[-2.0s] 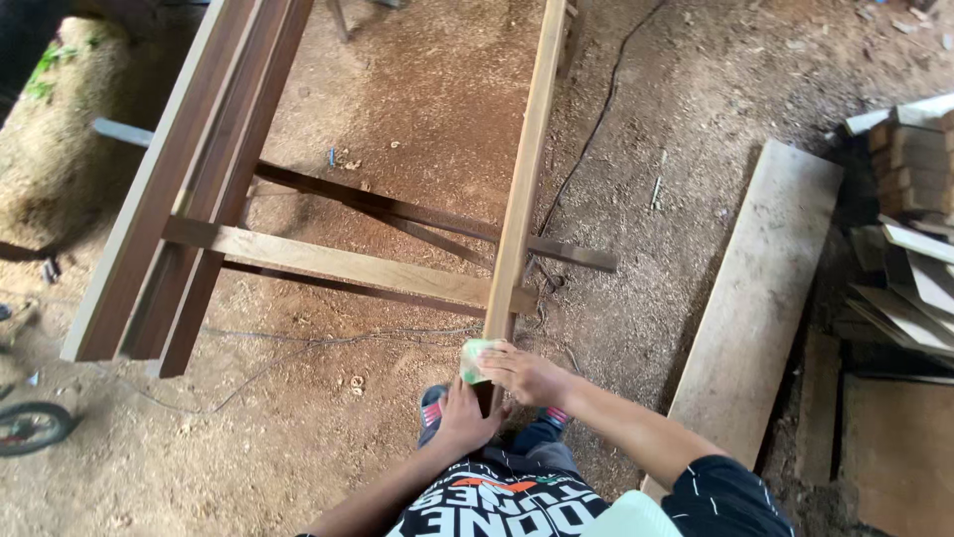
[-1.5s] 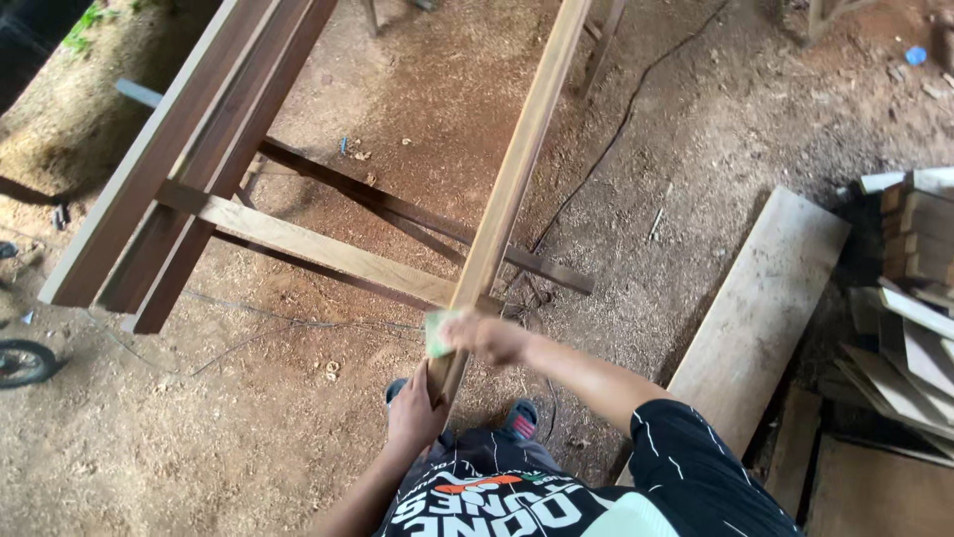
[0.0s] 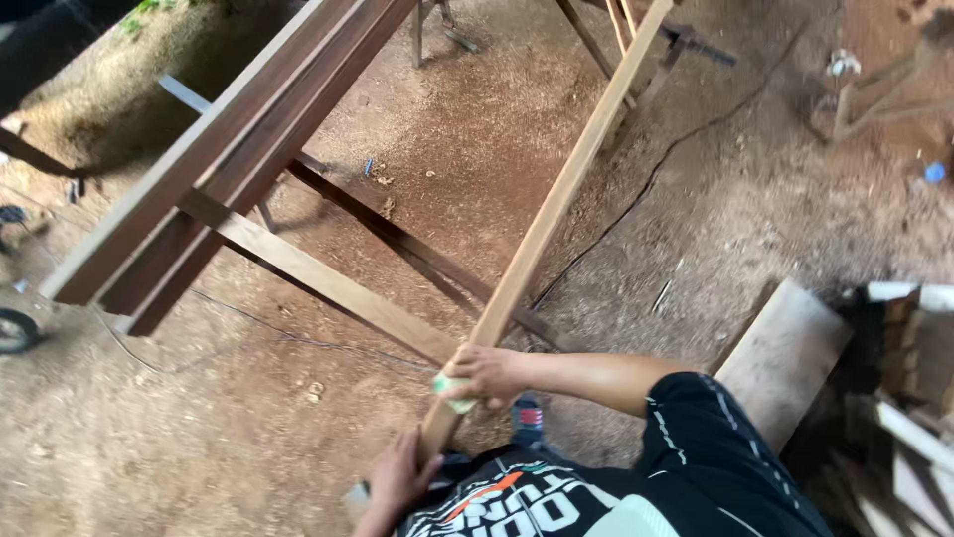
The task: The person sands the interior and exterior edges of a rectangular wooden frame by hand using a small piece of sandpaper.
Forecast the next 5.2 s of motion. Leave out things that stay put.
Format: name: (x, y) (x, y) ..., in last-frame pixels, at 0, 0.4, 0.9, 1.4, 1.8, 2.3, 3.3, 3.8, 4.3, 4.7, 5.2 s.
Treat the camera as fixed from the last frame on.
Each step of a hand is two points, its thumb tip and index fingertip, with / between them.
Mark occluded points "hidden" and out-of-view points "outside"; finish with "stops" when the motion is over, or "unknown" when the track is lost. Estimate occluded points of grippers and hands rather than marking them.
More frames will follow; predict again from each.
small green sandpaper: (453, 391) (452, 379) (492, 319) (498, 318) (489, 350) (482, 345) (498, 297) (532, 259) (552, 220) (553, 219) (553, 231)
left hand: (439, 456)/(416, 422) (416, 397)/(414, 391) (419, 393)/(418, 396) (423, 391)/(420, 394) (424, 390)/(419, 393) (426, 391)/(421, 399) (453, 391)/(436, 403) (458, 389)/(434, 385) (485, 291)/(468, 288) (483, 288)/(474, 298) (483, 288)/(480, 305)
right hand: (481, 406)/(447, 395) (463, 388)/(454, 390) (491, 330)/(485, 335) (494, 320)/(494, 336) (490, 343)/(487, 353) (487, 353)/(473, 361) (484, 315)/(482, 330) (511, 276)/(506, 281) (538, 233)/(530, 239) (544, 236)/(541, 244) (547, 246)/(544, 254)

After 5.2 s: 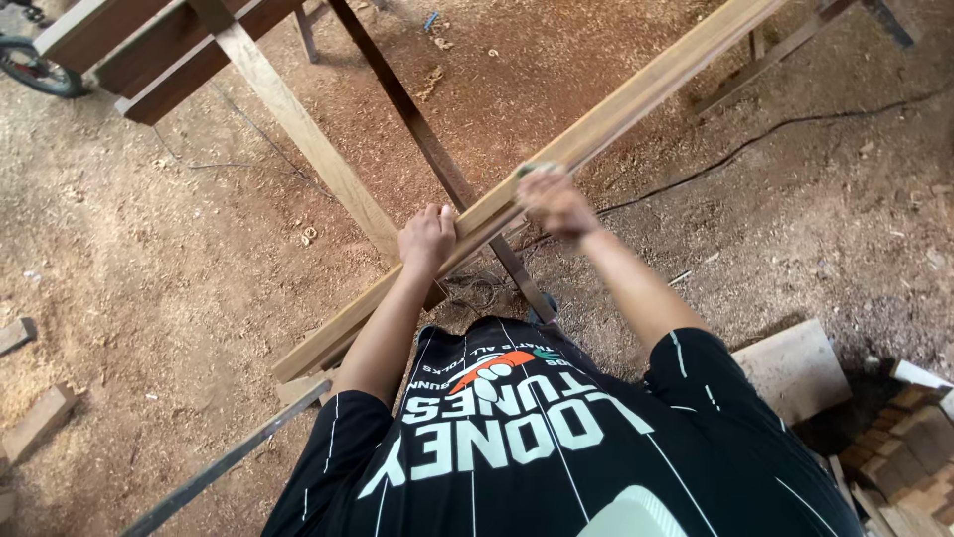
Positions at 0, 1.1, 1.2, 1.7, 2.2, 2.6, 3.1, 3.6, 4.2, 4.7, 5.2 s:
small green sandpaper: (541, 176) (590, 129) (614, 99) (612, 108) (605, 123) (584, 133) (613, 106) (626, 85) (604, 117) (561, 146) (600, 113)
left hand: (447, 207)/(442, 223) (452, 205)/(446, 219) (449, 206)/(442, 219) (451, 206)/(445, 227) (451, 213)/(446, 233) (449, 206)/(444, 224) (502, 153)/(500, 158) (522, 134)/(518, 150) (520, 139)/(516, 152) (522, 139)/(519, 152) (531, 140)/(528, 156)
right hand: (528, 190)/(520, 198) (572, 141)/(570, 150) (604, 113)/(589, 108) (595, 112)/(587, 128) (586, 129)/(586, 143) (589, 126)/(575, 140) (613, 108)/(604, 113) (634, 90)/(620, 90) (610, 120)/(600, 129) (569, 161)/(567, 160) (602, 124)/(583, 123)

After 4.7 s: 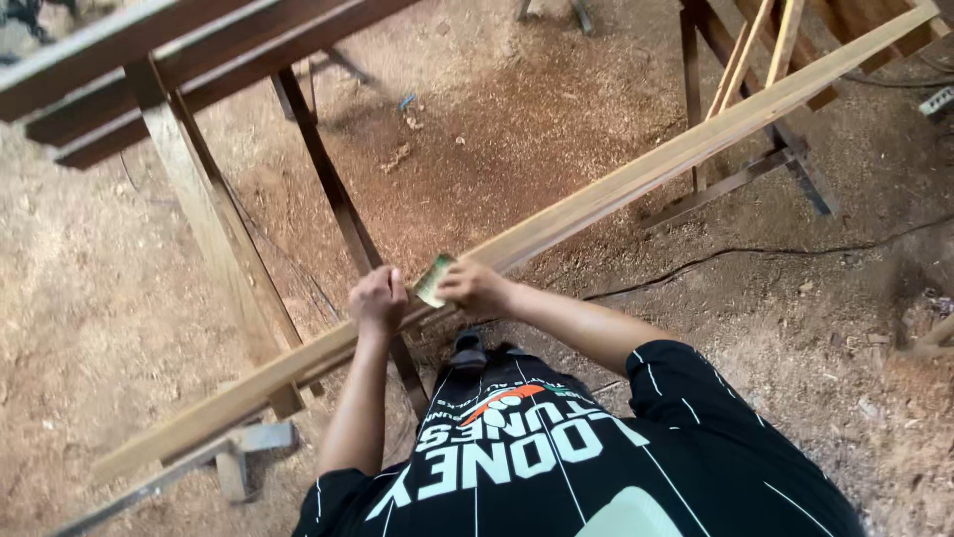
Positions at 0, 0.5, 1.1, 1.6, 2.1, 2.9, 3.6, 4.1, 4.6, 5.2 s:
small green sandpaper: (435, 279) (458, 266) (502, 236) (517, 223) (520, 216) (653, 157) (656, 148) (707, 117) (731, 113) (743, 115)
left hand: (393, 269)/(394, 277) (399, 273)/(399, 285) (402, 270)/(401, 284) (398, 271)/(397, 283) (396, 269)/(393, 266) (503, 228)/(496, 216) (511, 226)/(502, 226) (510, 219)/(501, 226) (511, 220)/(500, 231) (500, 225)/(490, 236)
right hand: (442, 295)/(440, 294) (460, 276)/(439, 272) (503, 246)/(492, 235) (518, 227)/(519, 245) (522, 220)/(517, 233) (634, 162)/(621, 177) (646, 156)/(639, 179) (699, 119)/(681, 139) (725, 120)/(706, 132) (725, 114)/(712, 142)

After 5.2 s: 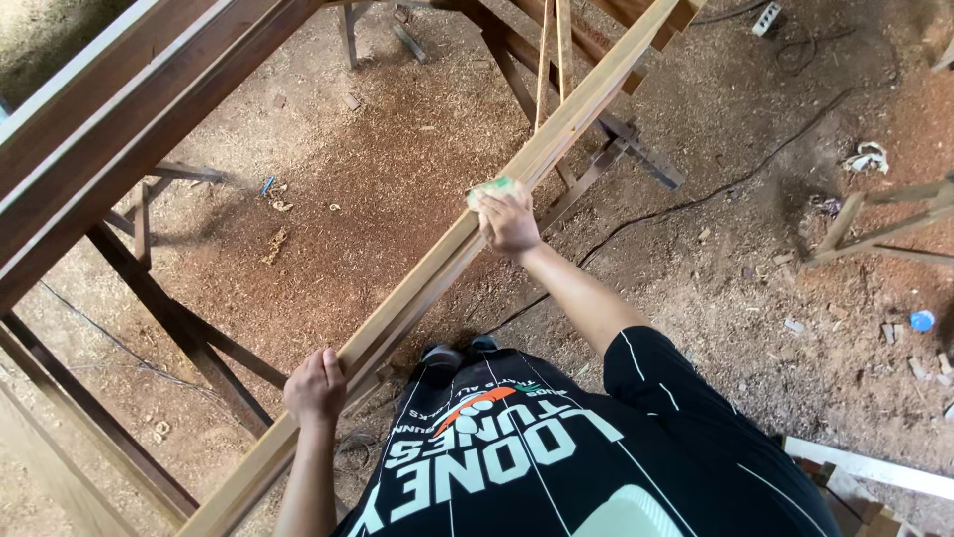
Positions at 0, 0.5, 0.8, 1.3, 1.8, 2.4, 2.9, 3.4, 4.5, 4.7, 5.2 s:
small green sandpaper: (496, 192) (486, 187) (436, 254) (432, 238) (467, 193) (489, 177) (513, 146) (542, 104) (556, 98) (571, 105) (570, 91)
left hand: (326, 353)/(328, 360) (332, 352)/(335, 365) (330, 350)/(332, 352) (365, 310)/(354, 300) (436, 253)/(427, 248) (437, 246)/(432, 253) (472, 197)/(454, 185) (496, 180)/(481, 183) stops
right hand: (477, 199)/(481, 224) (469, 204)/(477, 217) (445, 246)/(439, 250) (438, 236)/(441, 252) (469, 201)/(466, 215) (487, 182)/(490, 196) (519, 149)/(515, 166) (544, 101)/(544, 128) (545, 105)/(544, 121) (560, 106)/(559, 124) (564, 93)/(567, 110)

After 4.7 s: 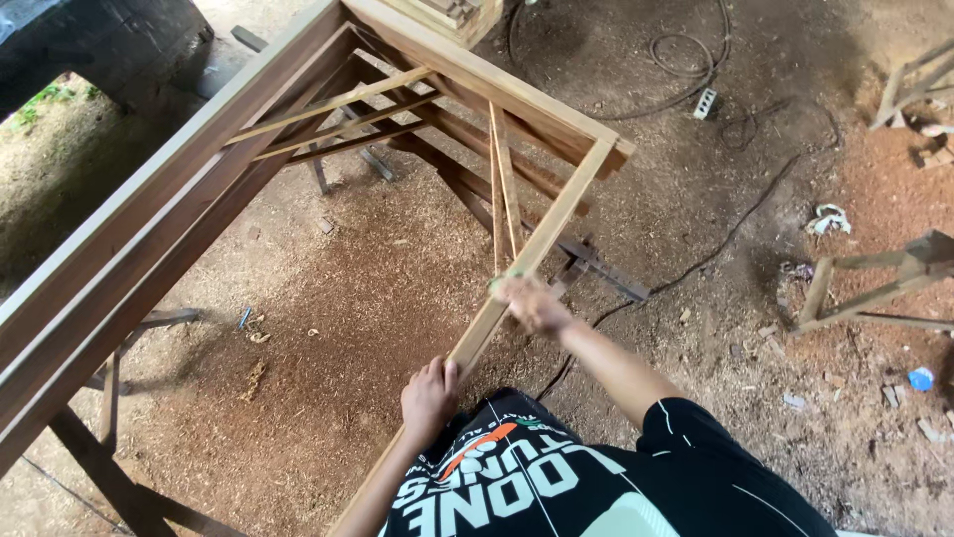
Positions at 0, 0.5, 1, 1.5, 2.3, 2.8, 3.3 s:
small green sandpaper: (511, 285) (509, 273) (519, 257) (530, 238) (575, 158) (612, 136) (608, 148)
left hand: (451, 361)/(445, 370) (450, 365)/(441, 364) (453, 361)/(447, 367) (483, 325)/(465, 312) (509, 286)/(492, 289) stops
right hand: (500, 287)/(503, 303) (504, 275)/(508, 292) (513, 257)/(514, 268) (526, 246)/(537, 264) (564, 168)/(570, 180) (601, 152)/(588, 151) (597, 167)/(593, 165)

